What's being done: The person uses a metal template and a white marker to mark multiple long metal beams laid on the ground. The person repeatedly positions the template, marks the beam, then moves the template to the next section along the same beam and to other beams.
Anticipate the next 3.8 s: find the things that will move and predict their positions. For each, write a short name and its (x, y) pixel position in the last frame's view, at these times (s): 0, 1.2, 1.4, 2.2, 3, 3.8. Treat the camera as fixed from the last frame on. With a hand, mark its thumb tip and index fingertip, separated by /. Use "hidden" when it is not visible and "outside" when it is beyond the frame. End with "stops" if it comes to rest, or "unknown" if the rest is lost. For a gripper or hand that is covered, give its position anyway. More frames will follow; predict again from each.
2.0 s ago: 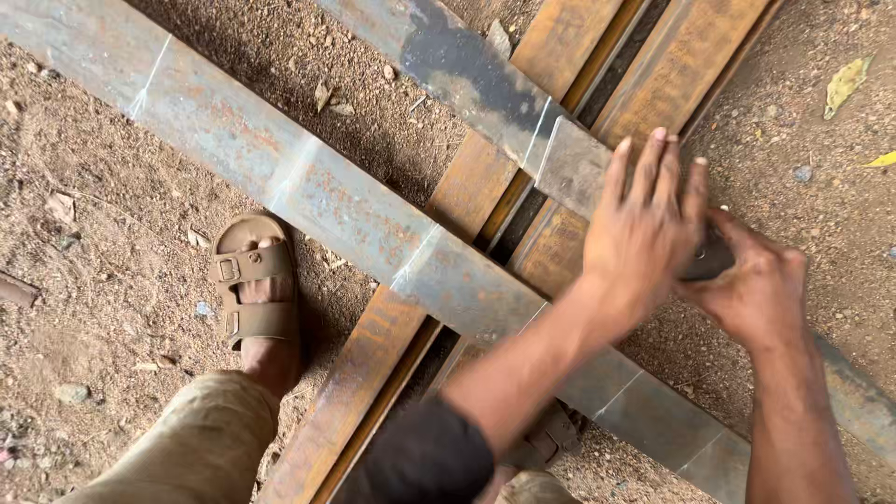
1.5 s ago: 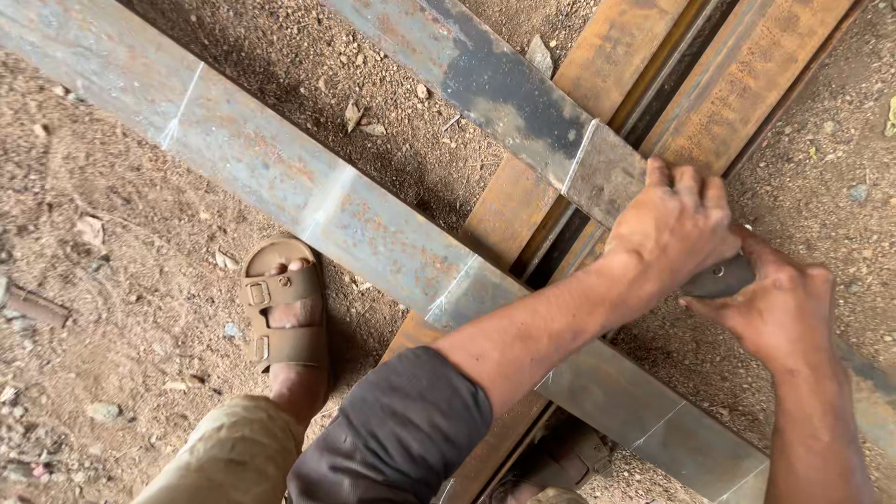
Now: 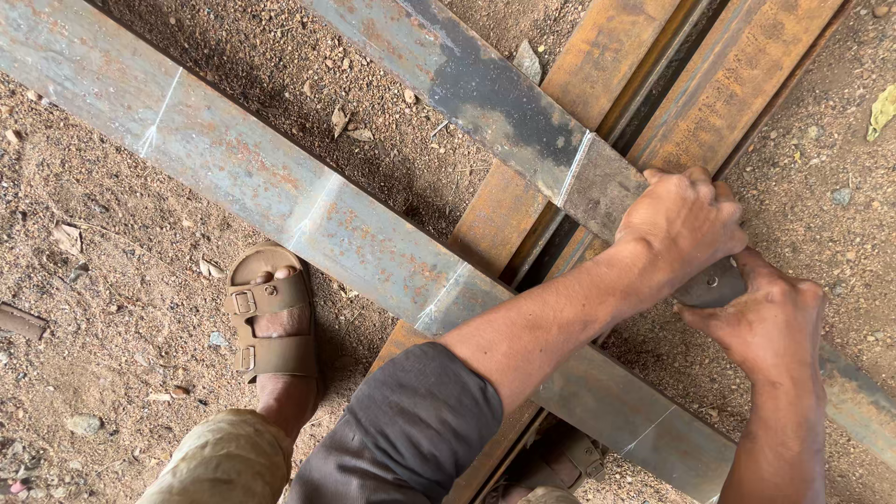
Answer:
metal template plate with holes: (654, 224) (662, 235) (671, 240) (664, 234) (649, 232) (651, 235)
white chalk marker: hidden (762, 257) (781, 274) (779, 274) (817, 324) (787, 282)
left hand: (681, 244)/(695, 233) (661, 245)/(682, 227) (663, 245)/(688, 231) (652, 246)/(684, 231) (744, 298)/(741, 275) (681, 297)/(750, 262)
right hand: (686, 308)/(729, 256) (693, 321)/(745, 258) (714, 337)/(768, 272) (710, 329)/(761, 269) (805, 334)/(821, 316) (718, 331)/(783, 286)

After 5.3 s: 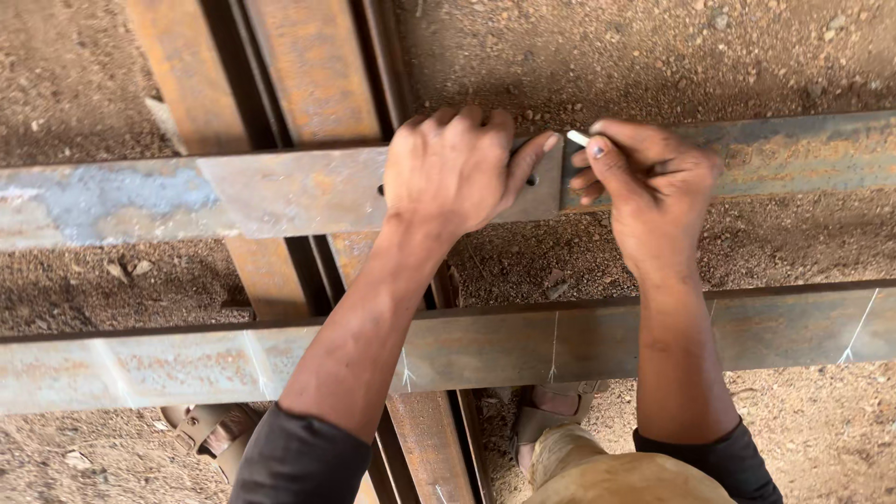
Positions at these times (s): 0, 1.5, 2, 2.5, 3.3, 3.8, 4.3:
metal template plate with holes: (384, 186) (391, 182) (387, 196) (465, 193) (712, 160) (704, 160) (693, 163)
white chalk marker: (578, 139) (559, 307) (585, 314) (623, 269) (860, 108) (826, 99) (816, 102)
left hand: (551, 137)/(489, 149) (560, 127)/(497, 137) (437, 226)/(460, 129) (526, 182)/(372, 114) (758, 294)/(851, 203) (672, 184)/(702, 152) (676, 189)/(697, 167)
right hand: (597, 146)/(595, 132) (568, 303)/(564, 308) (603, 330)/(596, 302) (529, 326)/(591, 273) (804, 200)/(831, 127) (801, 205)/(807, 110) (789, 190)/(796, 110)

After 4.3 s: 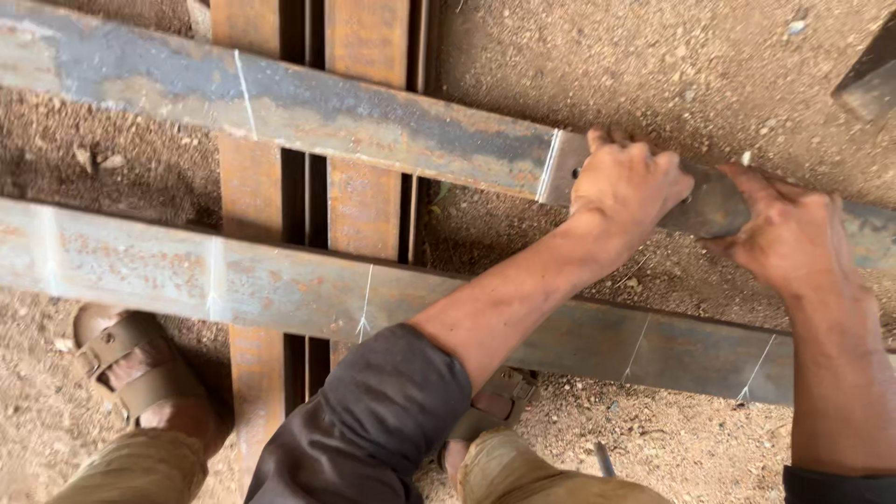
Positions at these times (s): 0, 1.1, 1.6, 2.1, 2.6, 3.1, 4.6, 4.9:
metal template plate with holes: (650, 186) (664, 187) (664, 187) (654, 188) (661, 188) (679, 194) (659, 198) (664, 190)
white chalk marker: (746, 158) (781, 162) (782, 166) (780, 164) (780, 165) (845, 164) hidden (786, 247)
left hand: (634, 200)/(653, 187) (638, 207)/(668, 171) (636, 205)/(660, 168) (639, 207)/(670, 173) (620, 200)/(638, 169) (660, 214)/(690, 154) (774, 176)/(722, 169) (763, 174)/(709, 172)
right hand: (717, 228)/(731, 160) (731, 240)/(764, 160) (738, 246)/(770, 171) (733, 251)/(771, 180) (744, 243)/(764, 163) (775, 234)/(841, 174) (809, 263)/(781, 280) (814, 273)/(796, 274)

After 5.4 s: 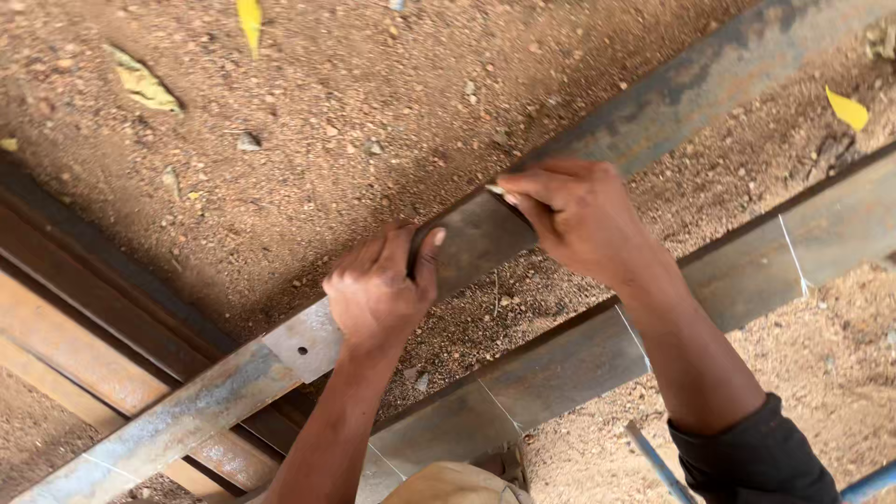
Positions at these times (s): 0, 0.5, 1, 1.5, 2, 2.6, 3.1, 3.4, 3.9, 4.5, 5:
metal template plate with holes: (403, 283) (404, 281) (396, 286) (392, 294) (360, 326) (361, 396) stops
white chalk marker: (496, 189) (492, 189) (488, 188) (541, 379) outside hidden hidden hidden hidden hidden hidden
left hand: (431, 224)/(407, 233) (432, 222)/(407, 226) (430, 226)/(405, 231) (425, 230)/(400, 247) (328, 295)/(325, 310) outside unknown
right hand: (513, 192)/(502, 181) (621, 273)/(601, 291) (508, 192)/(496, 189) (623, 282)/(609, 284) outside unknown

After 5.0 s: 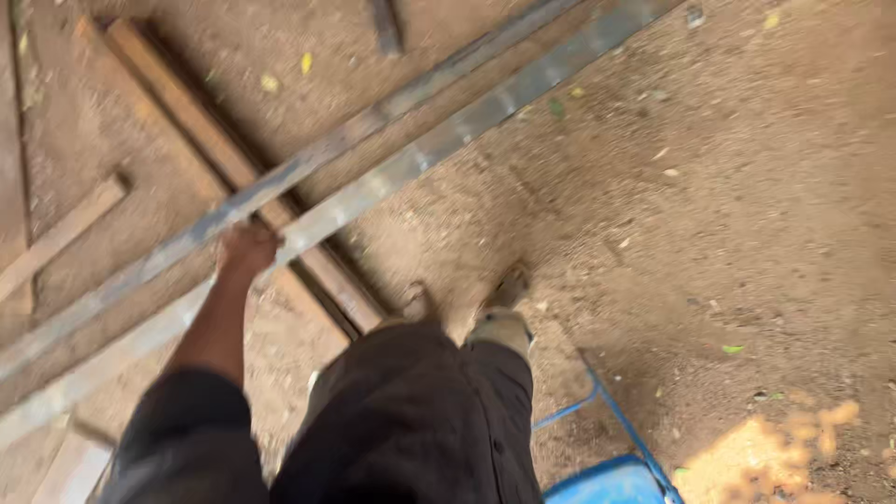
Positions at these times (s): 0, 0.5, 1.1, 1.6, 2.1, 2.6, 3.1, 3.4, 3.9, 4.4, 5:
metal template plate with holes: (308, 158) (308, 158) (308, 158) (339, 142) (351, 80) (386, 85) (402, 87) (402, 91) (400, 93) (400, 94) (408, 89)
white chalk marker: (285, 253) (298, 257) (460, 74) (425, 84) (379, 62) (409, 56) (418, 59) (415, 64) (416, 66) (417, 65) (434, 54)
left hand: (294, 228)/(279, 231) (313, 256)/(308, 255) (349, 141)/(325, 113) (361, 141)/(343, 132) (352, 73)/(350, 88) (396, 84)/(394, 96) (407, 86)/(398, 81) stops
right hand: (692, 398)/(703, 410) (753, 222)/(754, 232) (464, 75)/(461, 69) (425, 83)/(418, 82) (378, 91)/(373, 62) (425, 86)/(405, 64) (436, 84)/(416, 66) (435, 88)/(412, 70) (433, 90)/(412, 74) (432, 89)/(414, 70) (452, 83)/(430, 59)

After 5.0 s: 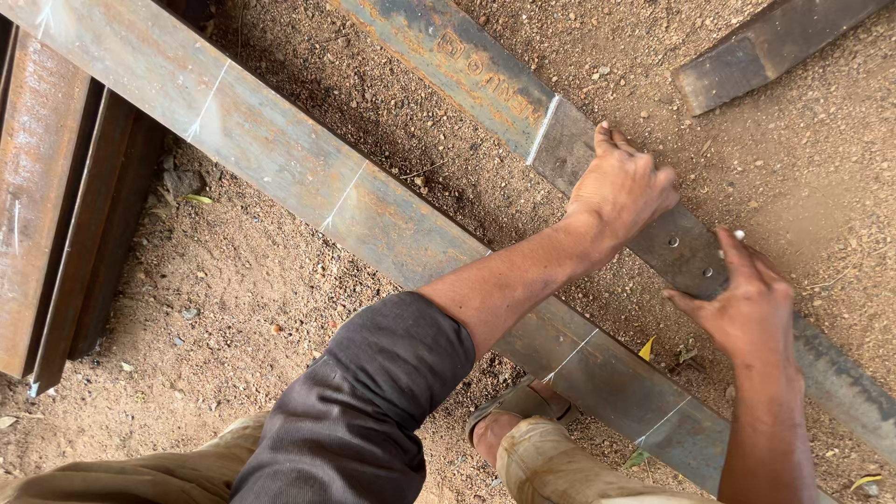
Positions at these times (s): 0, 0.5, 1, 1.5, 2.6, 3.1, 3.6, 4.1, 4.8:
metal template plate with holes: (630, 200) (636, 206) (626, 198) (624, 202) (631, 206) (630, 198) (625, 201) (816, 243) (836, 300)
white chalk marker: (739, 235) (743, 241) (801, 297) (744, 269) (754, 274) (738, 313) (723, 350) (860, 389) (889, 380)
left hand: (624, 197)/(638, 177) (631, 201)/(638, 184) (635, 265)/(691, 212) (636, 277)/(687, 205) (636, 270)/(695, 203) (632, 262)/(689, 198) (614, 245)/(674, 200) outside/(851, 195) outside/(818, 284)
right hand: (666, 294)/(721, 225) (670, 291)/(722, 232) (785, 307)/(816, 293) (743, 281)/(744, 275) (757, 283)/(762, 275) (671, 348)/(661, 340) (728, 361)/(734, 348) (827, 396)/(848, 386) (785, 377)/(884, 378)

